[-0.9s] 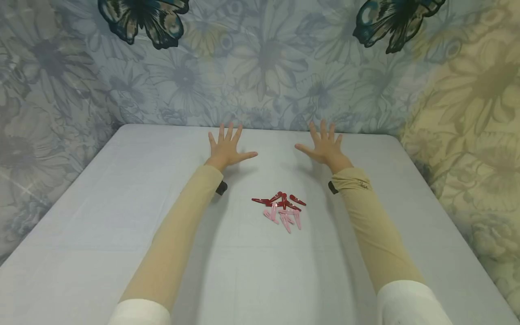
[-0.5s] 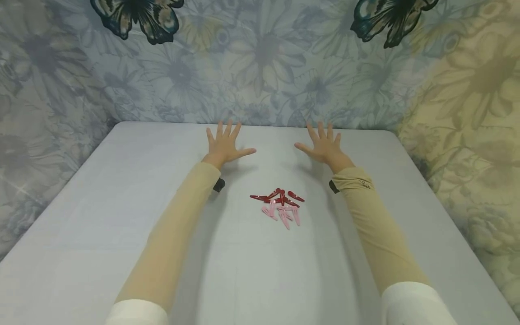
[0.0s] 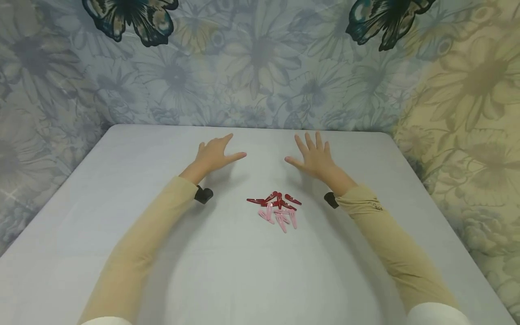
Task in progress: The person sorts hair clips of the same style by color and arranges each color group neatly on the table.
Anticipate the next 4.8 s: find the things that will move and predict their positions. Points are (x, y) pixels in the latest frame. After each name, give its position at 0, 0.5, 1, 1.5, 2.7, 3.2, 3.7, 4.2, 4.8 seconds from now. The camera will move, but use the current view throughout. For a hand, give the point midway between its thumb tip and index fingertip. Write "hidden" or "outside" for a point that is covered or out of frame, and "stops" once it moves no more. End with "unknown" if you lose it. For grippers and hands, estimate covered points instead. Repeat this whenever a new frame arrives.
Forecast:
red snap hair clip: (256, 201) (256, 201) hidden hidden (258, 202) (254, 202) (249, 198) (238, 190) (214, 177)
left hand: (245, 144) (255, 159) (271, 192) (266, 195) (261, 205) (260, 203) (256, 199) (244, 190) (220, 178)
right hand: (300, 147) (303, 162) (289, 181) (286, 191) (279, 199) (280, 197) (279, 195) stops

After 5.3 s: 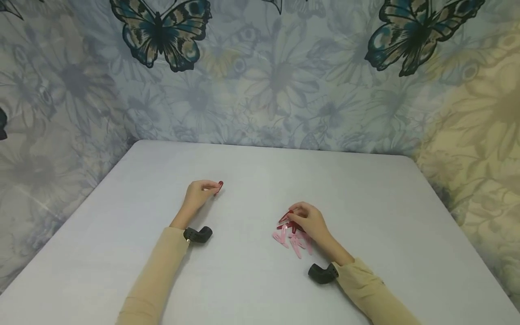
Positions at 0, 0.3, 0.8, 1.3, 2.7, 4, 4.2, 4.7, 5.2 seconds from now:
red snap hair clip: (219, 187) (209, 181) (199, 172) stops
red snap hair clip: (285, 216) (285, 217) (286, 217) (286, 217) (288, 218) (271, 200) (262, 195) (237, 180) (222, 173)
left hand: (225, 188) (216, 182) (206, 174) stops
right hand: (298, 213) (301, 215) (300, 216) (299, 215) (298, 213) (278, 196) (268, 190) (244, 177) (229, 171)

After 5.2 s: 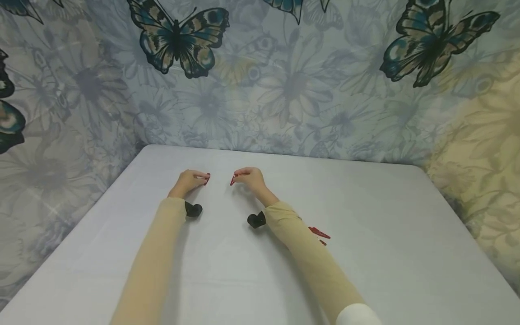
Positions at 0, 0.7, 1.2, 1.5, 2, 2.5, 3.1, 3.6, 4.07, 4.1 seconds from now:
red snap hair clip: (233, 180) (218, 181) stops
right hand: (240, 177) (225, 177) (222, 176) (224, 176) (223, 173) (232, 171) (267, 169) (279, 176) (306, 198) (308, 200)

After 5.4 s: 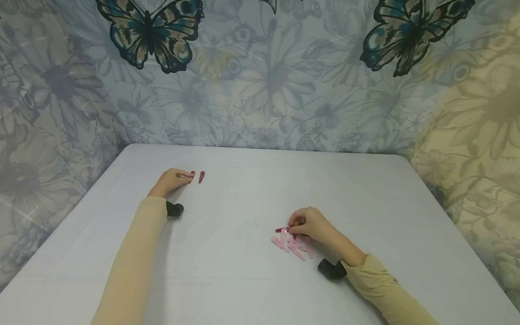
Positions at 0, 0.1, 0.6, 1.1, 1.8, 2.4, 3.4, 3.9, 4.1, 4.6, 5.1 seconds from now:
red snap hair clip: (283, 230) (283, 230) (286, 226) (288, 221) (291, 220) (295, 212) (270, 181) (256, 178) (248, 177) (236, 176) (231, 175)
right hand: (297, 231) (297, 231) (300, 227) (299, 221) (304, 221) (299, 210) (277, 181) (264, 175) (256, 175) (244, 174) (238, 173)

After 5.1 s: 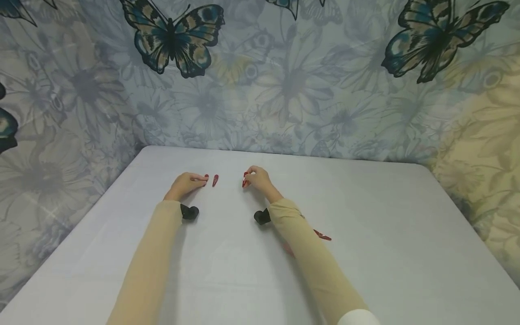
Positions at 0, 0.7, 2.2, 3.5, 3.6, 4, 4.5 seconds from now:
red snap hair clip: (245, 180) (233, 178) (226, 180) stops
right hand: (252, 177) (242, 177) (236, 180) (233, 182) (235, 180) (247, 166) (271, 175)

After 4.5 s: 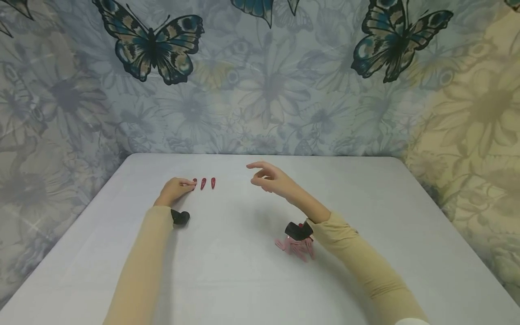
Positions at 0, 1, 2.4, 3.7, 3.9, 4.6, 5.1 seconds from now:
red snap hair clip: (296, 233) (296, 233) (289, 224) (268, 189) (258, 183) (233, 180) (224, 179)
right hand: (256, 174) (295, 221) (295, 222) (271, 188) (261, 181) (236, 177) (230, 178)

